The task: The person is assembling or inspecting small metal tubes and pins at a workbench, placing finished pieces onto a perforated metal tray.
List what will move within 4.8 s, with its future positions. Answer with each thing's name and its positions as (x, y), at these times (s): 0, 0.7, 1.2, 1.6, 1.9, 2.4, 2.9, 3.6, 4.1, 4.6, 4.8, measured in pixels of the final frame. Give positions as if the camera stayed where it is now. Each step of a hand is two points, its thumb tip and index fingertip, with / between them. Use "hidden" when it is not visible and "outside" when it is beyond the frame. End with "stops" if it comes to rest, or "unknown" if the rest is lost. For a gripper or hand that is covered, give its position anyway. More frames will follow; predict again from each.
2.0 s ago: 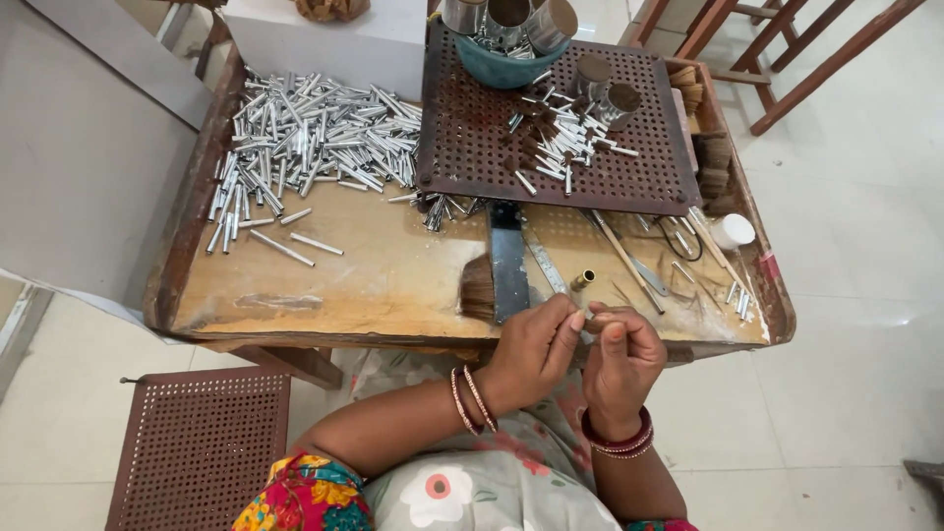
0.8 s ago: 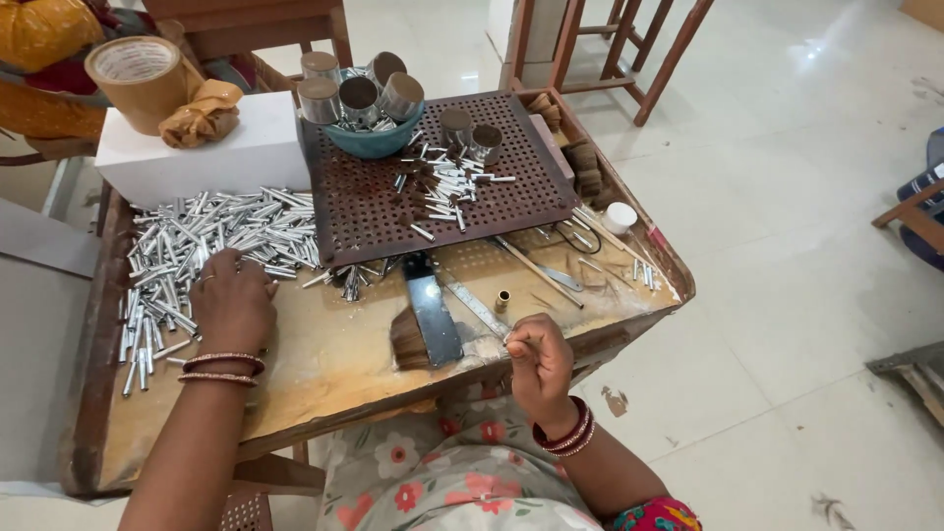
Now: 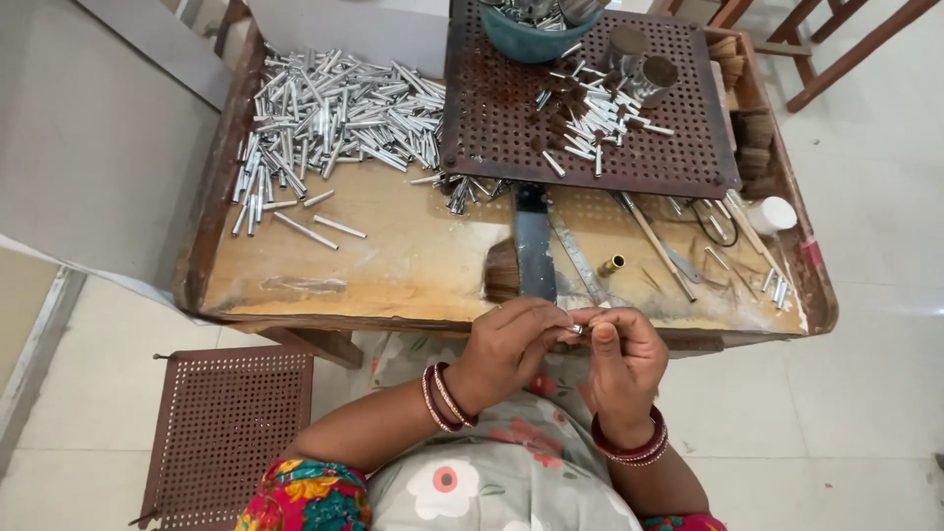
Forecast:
wooden stick with metal tip: (656, 246) (656, 246) (656, 246) (656, 246) (656, 246) (656, 246) (656, 232) (582, 326) (566, 317) (646, 253) (646, 253)
silver ferrule tube: (572, 329) (570, 334) (565, 338) (564, 330) (564, 333) (571, 336) (519, 287) (505, 266) (514, 277) (566, 329) (574, 339)
tuft of brown bristles: (586, 330) (580, 335) (578, 340) (584, 333) (583, 336) (584, 337) hidden hidden hidden (555, 316) (557, 321)
left hand: (564, 332)/(566, 316) (562, 335)/(562, 322) (538, 339)/(559, 327) (548, 333)/(553, 323) (557, 341)/(557, 325) (566, 345)/(567, 327) (527, 294)/(525, 288) (505, 274)/(508, 271) (514, 285)/(516, 286) (562, 334)/(562, 329) (551, 330)/(556, 314)
right hand: (606, 328)/(595, 321) (589, 336)/(590, 328) (574, 341)/(584, 328) (589, 361)/(601, 312) (591, 356)/(603, 309) (576, 407)/(600, 300) (653, 250)/(663, 245) (607, 343)/(616, 333) (591, 336)/(598, 325) (573, 348)/(581, 322) (573, 347)/(581, 330)

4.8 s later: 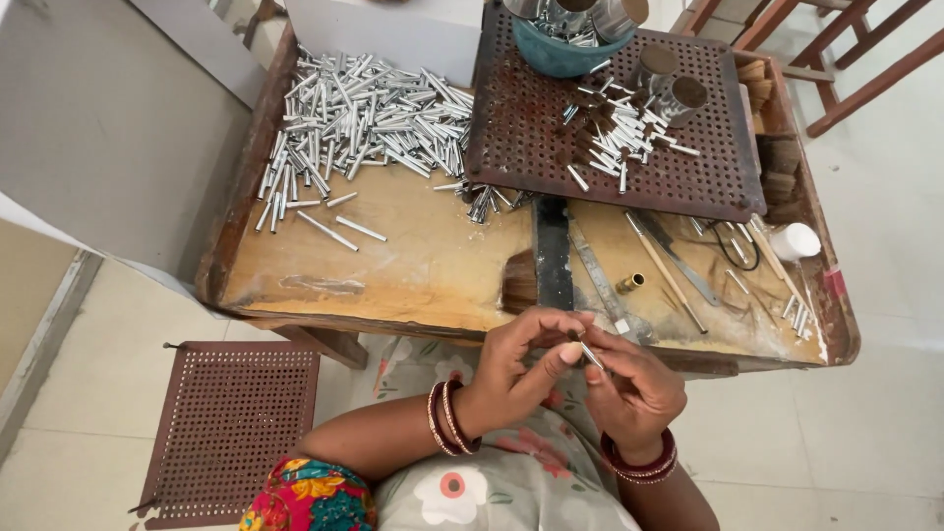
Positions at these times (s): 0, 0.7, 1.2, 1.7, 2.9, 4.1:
silver ferrule tube: (592, 357) (587, 366) (587, 347) (651, 366) hidden hidden
tuft of brown bristles: (575, 338) (580, 332) (583, 328) (642, 350) hidden hidden
left hand: (571, 347)/(575, 331) (561, 339)/(570, 341) (582, 355)/(592, 362) (598, 413)/(593, 400) (546, 276)/(545, 244) (500, 312)/(493, 264)
right hand: (589, 365)/(598, 348) (583, 374)/(594, 363) (576, 398)/(582, 377) (656, 380)/(661, 369) (620, 260)/(622, 254) (524, 318)/(529, 311)

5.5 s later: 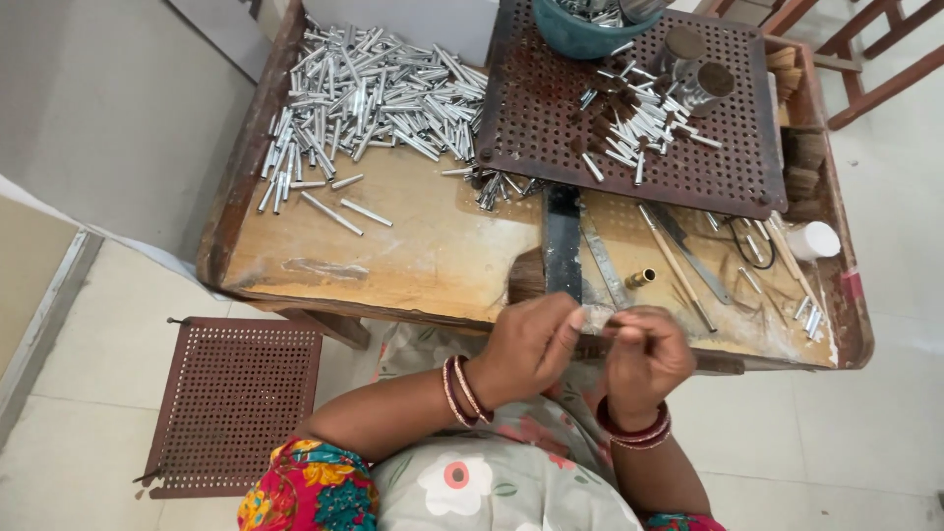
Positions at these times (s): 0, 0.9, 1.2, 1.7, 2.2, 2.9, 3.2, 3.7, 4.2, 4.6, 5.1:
brass cylinder mould: (640, 277) (640, 277) (640, 277) (663, 272) (654, 273) stops
tuft of brown bristles: (605, 329) (650, 281) hidden hidden hidden hidden (648, 271) (647, 310) hidden hidden hidden
left hand: (580, 316)/(572, 322) (647, 282)/(679, 222) (624, 281)/(651, 200) (498, 379)/(495, 281) (502, 326)/(500, 299) (512, 242)/(507, 234) (512, 246)/(507, 236) (616, 302)/(619, 283) (625, 321)/(614, 320) (601, 312)/(594, 315) (589, 311)/(582, 318)
right hand: (628, 331)/(628, 322) (660, 274)/(659, 268) (612, 331)/(660, 256) (641, 273)/(659, 264) (629, 279)/(649, 272) (629, 274)/(649, 262) (648, 263)/(650, 259) (681, 318)/(673, 311) (628, 326)/(630, 312) (605, 362)/(646, 297) (598, 307)/(601, 306)

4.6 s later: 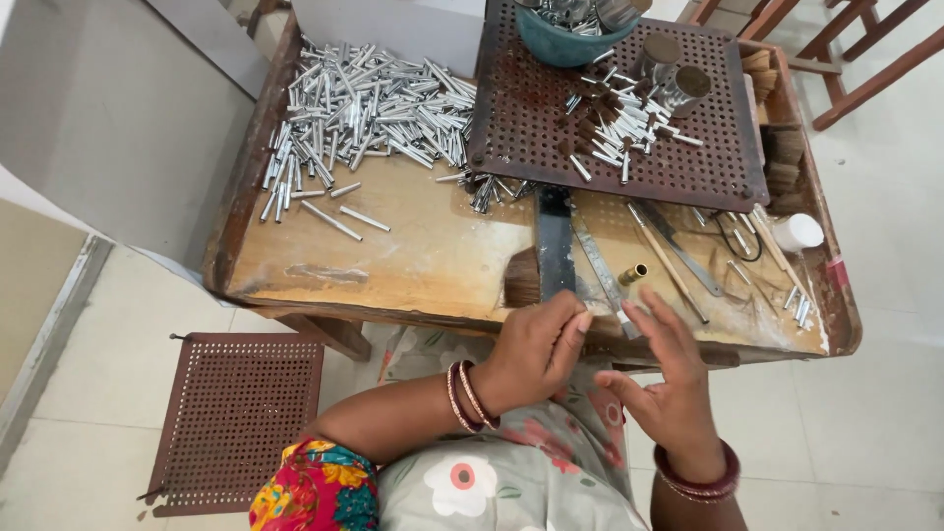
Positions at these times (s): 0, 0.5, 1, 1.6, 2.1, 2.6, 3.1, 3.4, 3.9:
silver ferrule tube: hidden hidden hidden hidden (603, 350) (594, 340) (590, 346) (584, 354) (578, 346)
left hand: (587, 319)/(580, 323) (575, 318)/(569, 326) (377, 147)/(380, 148) (350, 61)/(348, 69) (597, 344)/(606, 340) (573, 340)/(580, 328) (574, 346)/(579, 335) (568, 354)/(579, 343) (570, 352)/(570, 338)
right hand: (594, 369)/(631, 303) (585, 315)/(588, 314) (649, 311)/(649, 304) (641, 309)/(640, 305) (641, 324)/(634, 320) (628, 347)/(618, 338) (606, 348)/(614, 342) (592, 358)/(602, 346) (614, 397)/(638, 319)

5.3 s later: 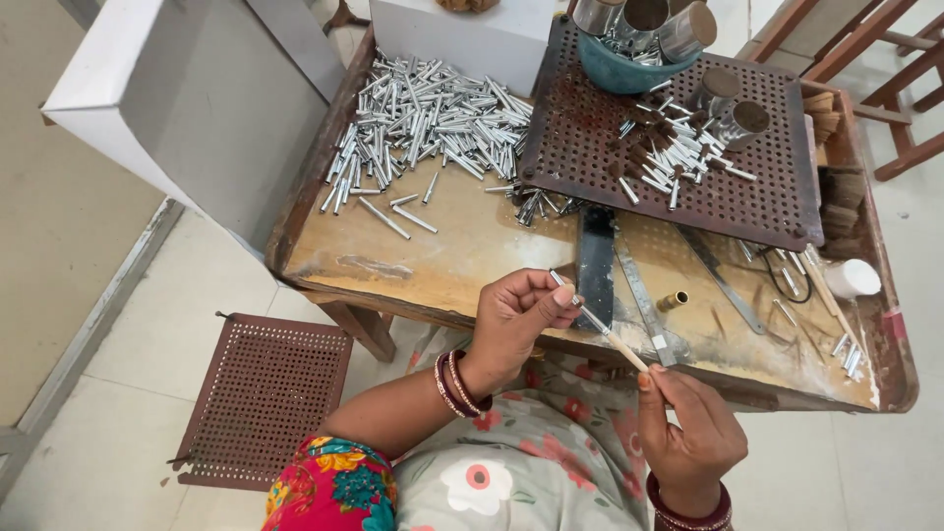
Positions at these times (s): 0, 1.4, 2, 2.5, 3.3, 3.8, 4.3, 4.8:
wooden stick with metal tip: (628, 354) (686, 279) stops
silver ferrule tube: (563, 286) (614, 376) (629, 370) (678, 389) (643, 397) hidden hidden hidden
tuft of brown bristles: hidden hidden (630, 352) (674, 373) (649, 378) hidden hidden hidden
left hand: (561, 293)/(567, 289) (595, 338)/(602, 349) (619, 375)/(624, 371) (627, 430)/(623, 418) (647, 393)/(644, 396) (553, 284)/(564, 253) (587, 308)/(565, 236) (538, 315)/(540, 280)
right hand: (649, 371)/(659, 367) (613, 387)/(625, 378) (617, 398)/(629, 399) (687, 404)/(691, 396) (653, 410)/(652, 412) (688, 223)/(702, 212) (609, 318)/(613, 306) (562, 313)/(566, 313)

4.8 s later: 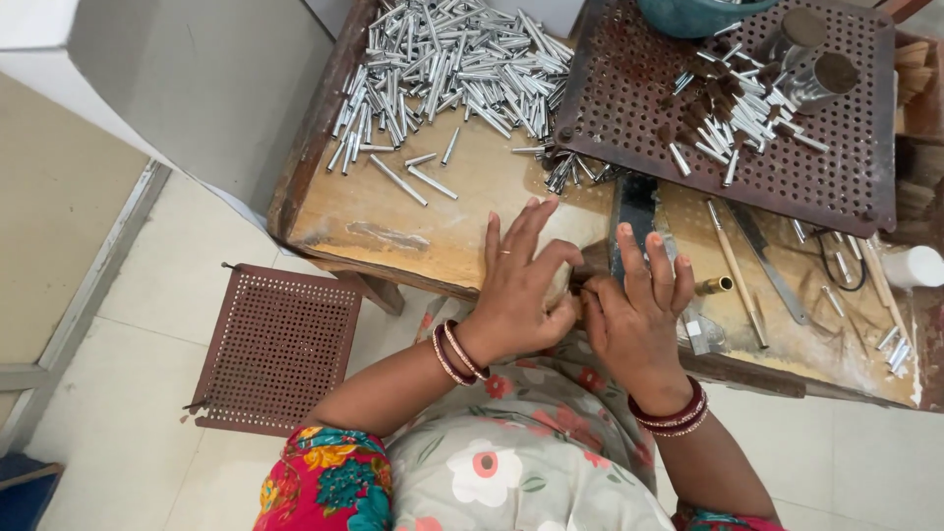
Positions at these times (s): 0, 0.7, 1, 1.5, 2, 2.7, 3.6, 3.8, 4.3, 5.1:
brass cylinder mould: (714, 285) (714, 285) (714, 285) (714, 285) (714, 285) (736, 289) (726, 287) (726, 287) (723, 288) (733, 289)
tuft of brown bristles: (578, 292) (650, 305) (648, 319) (635, 319) (681, 303) (734, 285) hidden hidden hidden hidden
left hand: (565, 293)/(571, 255) (593, 307)/(590, 273) (648, 314)/(632, 320) (621, 301)/(612, 316) (678, 354)/(663, 360) (717, 303)/(759, 236) (694, 288)/(726, 212) (645, 261)/(646, 236) (588, 237)/(581, 233) (595, 243)/(586, 235)
right hand: (590, 291)/(595, 291) (666, 309)/(675, 301) (654, 319)/(667, 325) (708, 362)/(714, 345) (675, 353)/(681, 345) (759, 283)/(754, 282) (693, 334)/(765, 269) (714, 312)/(788, 262) (714, 292)/(724, 276) (705, 290)/(729, 287)

